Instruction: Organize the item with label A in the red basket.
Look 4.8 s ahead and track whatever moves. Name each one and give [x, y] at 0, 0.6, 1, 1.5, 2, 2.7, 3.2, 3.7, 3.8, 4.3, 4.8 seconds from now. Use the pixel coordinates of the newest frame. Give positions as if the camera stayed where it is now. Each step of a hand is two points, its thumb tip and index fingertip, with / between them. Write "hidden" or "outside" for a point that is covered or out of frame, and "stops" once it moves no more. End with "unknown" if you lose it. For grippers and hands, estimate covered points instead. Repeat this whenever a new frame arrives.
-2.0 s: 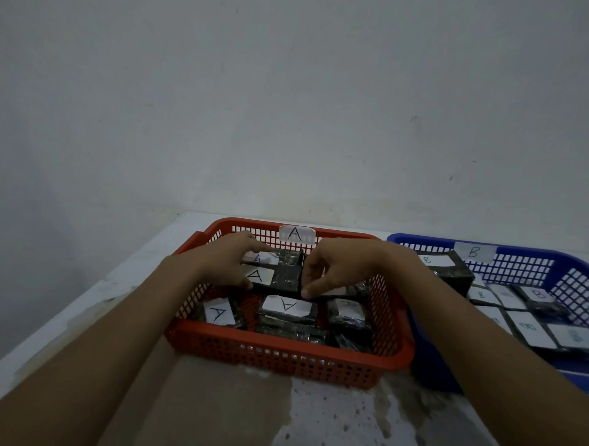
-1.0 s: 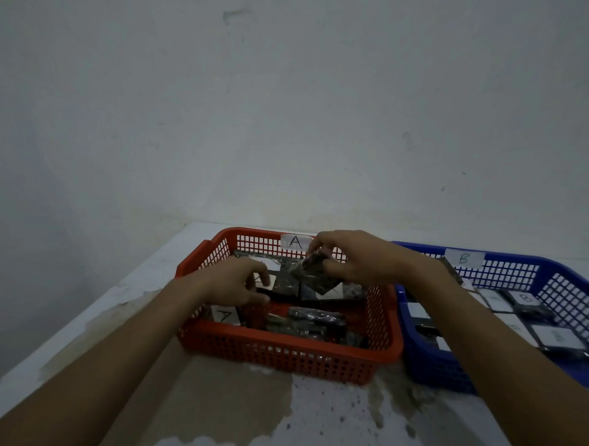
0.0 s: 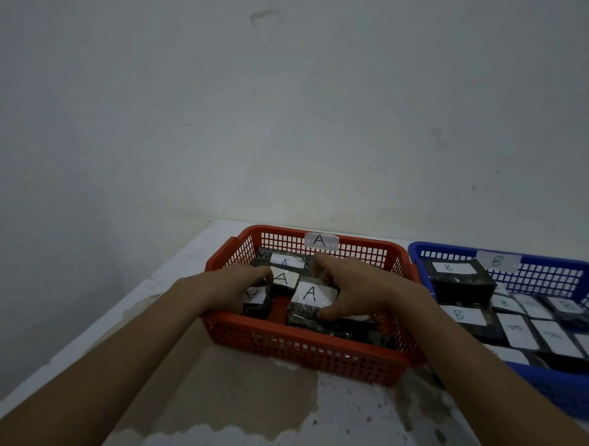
wide black packet labeled A: [312, 300] [306, 293] [309, 299] [314, 296] [337, 301] [378, 292] [381, 308] [378, 293] [378, 297] [371, 314] [368, 314]
small black packet labeled A: [256, 298] [257, 300] [258, 299] [257, 299] [277, 297] [321, 285] [350, 310] [333, 300] [334, 297] [331, 307] [332, 303]
left hand: [247, 307]/[272, 283] [260, 316]/[271, 284] [268, 315]/[269, 282] [254, 316]/[272, 281] [290, 311]/[278, 284] [344, 280]/[328, 274] [371, 311]/[348, 311] [350, 321]/[340, 286] [349, 318]/[343, 278] [352, 315]/[338, 298] [354, 303]/[337, 289]
right hand: [316, 316]/[311, 277] [307, 308]/[302, 271] [310, 315]/[305, 278] [315, 311]/[312, 275] [331, 305]/[344, 296] [379, 310]/[379, 277] [380, 322]/[378, 293] [381, 306]/[383, 278] [383, 309]/[377, 279] [373, 322]/[366, 292] [373, 334]/[364, 299]

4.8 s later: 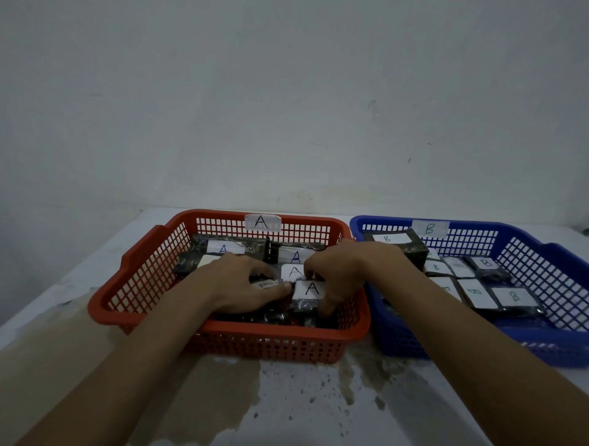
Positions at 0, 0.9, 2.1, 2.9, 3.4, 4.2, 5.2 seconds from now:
wide black packet labeled A: [310, 293] [309, 267] [317, 265] [315, 300] [308, 300] stops
small black packet labeled A: [271, 287] [280, 304] [280, 304] [268, 301] [271, 298] hidden [265, 292]
left hand: [292, 284]/[279, 272] [271, 325]/[273, 268] [270, 267]/[274, 260] [275, 325]/[281, 281] [280, 320]/[283, 278] [206, 304]/[205, 289] [262, 266]/[264, 259]
right hand: [314, 313]/[307, 278] [309, 288]/[311, 251] [317, 287]/[316, 254] [317, 312]/[313, 278] [311, 317]/[308, 279] [240, 315]/[248, 310] [290, 265]/[287, 264]

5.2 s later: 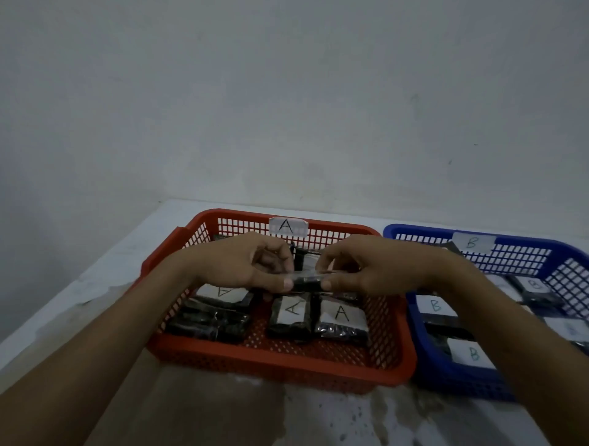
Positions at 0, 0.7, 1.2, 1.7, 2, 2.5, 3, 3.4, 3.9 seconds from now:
long thin black packet labeled A: [306, 280] [322, 328] [312, 345] stops
small black packet labeled A: [224, 296] [224, 296] [224, 296] [224, 296] [224, 296] [236, 294] [225, 314] [243, 307] [217, 313]
small black packet labeled A: [216, 315] [216, 315] [216, 315] [216, 315] [216, 315] [224, 315] [186, 252] [206, 256] [212, 260]
left hand: [291, 283]/[293, 275] [296, 324]/[294, 304] [293, 321]/[290, 303] [290, 293]/[285, 290] [229, 291]/[224, 277] [228, 323]/[229, 306] [193, 259]/[194, 252] [208, 261]/[209, 248] [212, 263]/[211, 246]
right hand: [322, 284]/[319, 282] [337, 342]/[327, 316] [322, 359]/[319, 326] [303, 305]/[315, 291] [260, 287]/[268, 278] [243, 306]/[237, 286] [248, 302]/[238, 297] [265, 296]/[225, 288] [233, 309]/[211, 291]

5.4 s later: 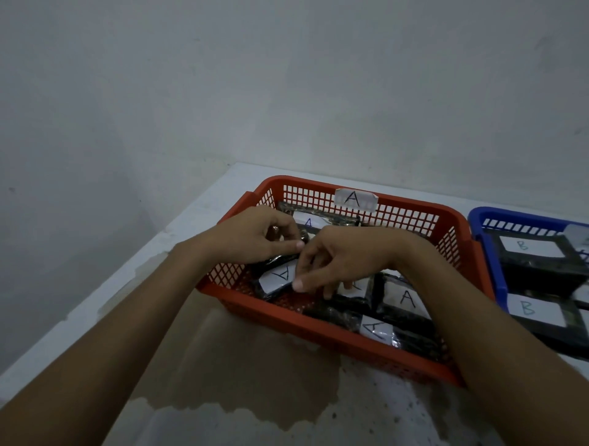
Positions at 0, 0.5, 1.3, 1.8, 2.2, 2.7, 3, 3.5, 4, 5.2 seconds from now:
small black packet labeled A: [287, 239] [296, 242] [294, 248] [292, 249] [291, 250] [291, 251] [291, 251] [291, 256] [289, 259] [281, 260]
small black packet labeled A: hidden hidden [331, 270] [313, 239] [310, 228] [315, 244] [323, 255] [334, 248] [324, 274] [316, 278]
left hand: [302, 242]/[300, 246] [304, 252]/[301, 250] [307, 234]/[304, 238] [310, 238]/[315, 226] [305, 222]/[302, 205] [312, 234]/[304, 209] [308, 279]/[310, 225] [297, 292]/[304, 233] [291, 296]/[305, 240] [281, 295]/[299, 248]
right hand: [296, 285]/[298, 283] [313, 309]/[301, 310] [318, 239]/[314, 244] [318, 209]/[324, 223] [310, 229]/[314, 212] [317, 267]/[312, 227] [324, 273]/[329, 245] [358, 261]/[306, 232] [327, 275]/[311, 258] [304, 295]/[306, 255]

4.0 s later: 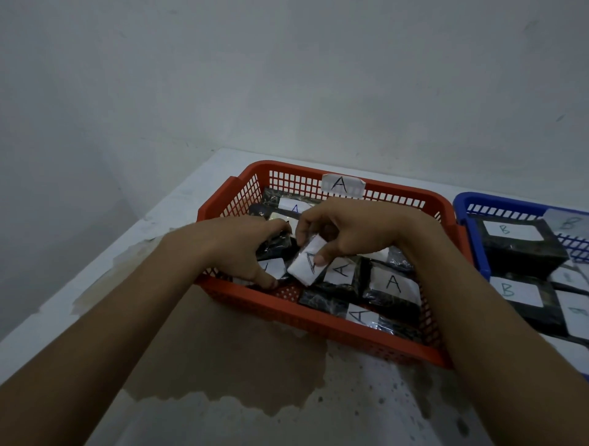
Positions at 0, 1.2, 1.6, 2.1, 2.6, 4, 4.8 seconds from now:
small black packet labeled A: [268, 270] [268, 270] [268, 270] [265, 250] [261, 269] [302, 279] [302, 279]
small black packet labeled A: [275, 246] [267, 247] [258, 217] [246, 199] [238, 253] [276, 260] [255, 252]
left hand: [277, 283]/[291, 227] [266, 282]/[285, 235] [267, 235]/[275, 209] [261, 213]/[257, 183] [209, 255]/[244, 243] [295, 294]/[320, 237] [339, 314]/[356, 298]
right hand: [314, 261]/[298, 244] [290, 282]/[292, 241] [271, 285]/[280, 256] [252, 273]/[257, 232] [266, 296]/[278, 262] [322, 285]/[326, 257] [394, 314]/[403, 307]

